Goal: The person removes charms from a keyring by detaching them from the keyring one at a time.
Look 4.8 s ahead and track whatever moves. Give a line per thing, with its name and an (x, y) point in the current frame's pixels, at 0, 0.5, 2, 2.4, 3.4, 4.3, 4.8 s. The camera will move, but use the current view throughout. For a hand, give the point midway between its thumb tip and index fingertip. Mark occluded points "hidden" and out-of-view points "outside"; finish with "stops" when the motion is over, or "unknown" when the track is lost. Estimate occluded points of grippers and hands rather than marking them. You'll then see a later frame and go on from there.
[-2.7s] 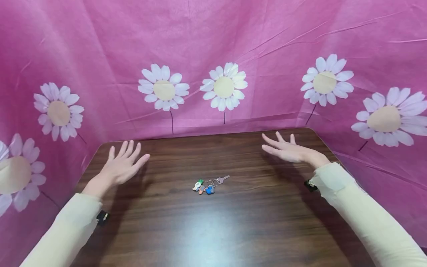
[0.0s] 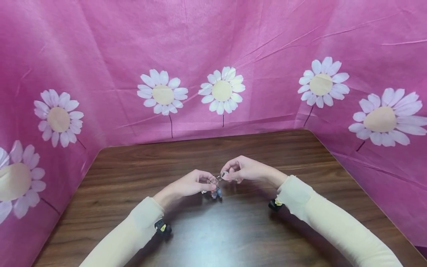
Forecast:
orange and blue figure charm: (213, 194) (213, 194) (203, 198) (199, 196) (204, 197) (204, 193) (206, 193)
left hand: (220, 190) (219, 188) (222, 191) (220, 190) (220, 187) (220, 181) (221, 180)
right hand: (227, 180) (227, 184) (225, 191) (225, 185) (223, 182) (223, 179) (226, 176)

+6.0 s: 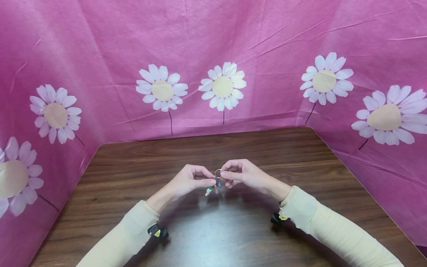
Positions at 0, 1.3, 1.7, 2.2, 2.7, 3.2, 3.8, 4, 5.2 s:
orange and blue figure charm: (218, 188) (217, 190) (215, 191) (207, 196) (207, 188) (207, 186) (207, 189) (206, 193) (208, 187)

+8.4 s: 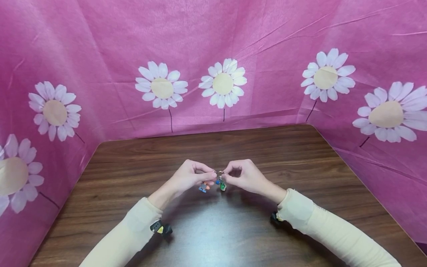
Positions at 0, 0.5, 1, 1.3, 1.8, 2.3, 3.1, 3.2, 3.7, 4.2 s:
right hand: (227, 179) (226, 180) (222, 171) (224, 171) (223, 175) (225, 172) (227, 177) (225, 176) (226, 172) (227, 171)

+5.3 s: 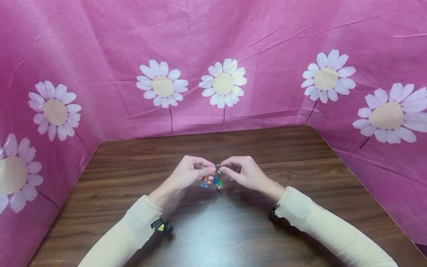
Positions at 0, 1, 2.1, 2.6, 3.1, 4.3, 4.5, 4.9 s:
left hand: (220, 171) (221, 180) (217, 171) (219, 170) (217, 171) (215, 168) (216, 167) (218, 170)

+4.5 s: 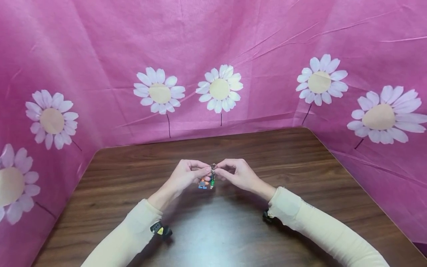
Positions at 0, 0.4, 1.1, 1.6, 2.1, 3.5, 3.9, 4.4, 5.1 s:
keyring with key and blue and green charms: (213, 177) (215, 179) (216, 184) (216, 182) (216, 180) (218, 175) (223, 177) stops
orange and blue figure charm: (204, 184) (204, 188) (201, 190) (203, 191) (202, 187) (193, 188) (173, 188) (149, 184) (146, 185)
left hand: (215, 171) (217, 175) (215, 180) (217, 182) (216, 179) (207, 180) (187, 181) (163, 177) (152, 178)
right hand: (219, 173) (221, 174) (222, 179) (222, 176) (222, 173) (226, 169) (230, 171) stops

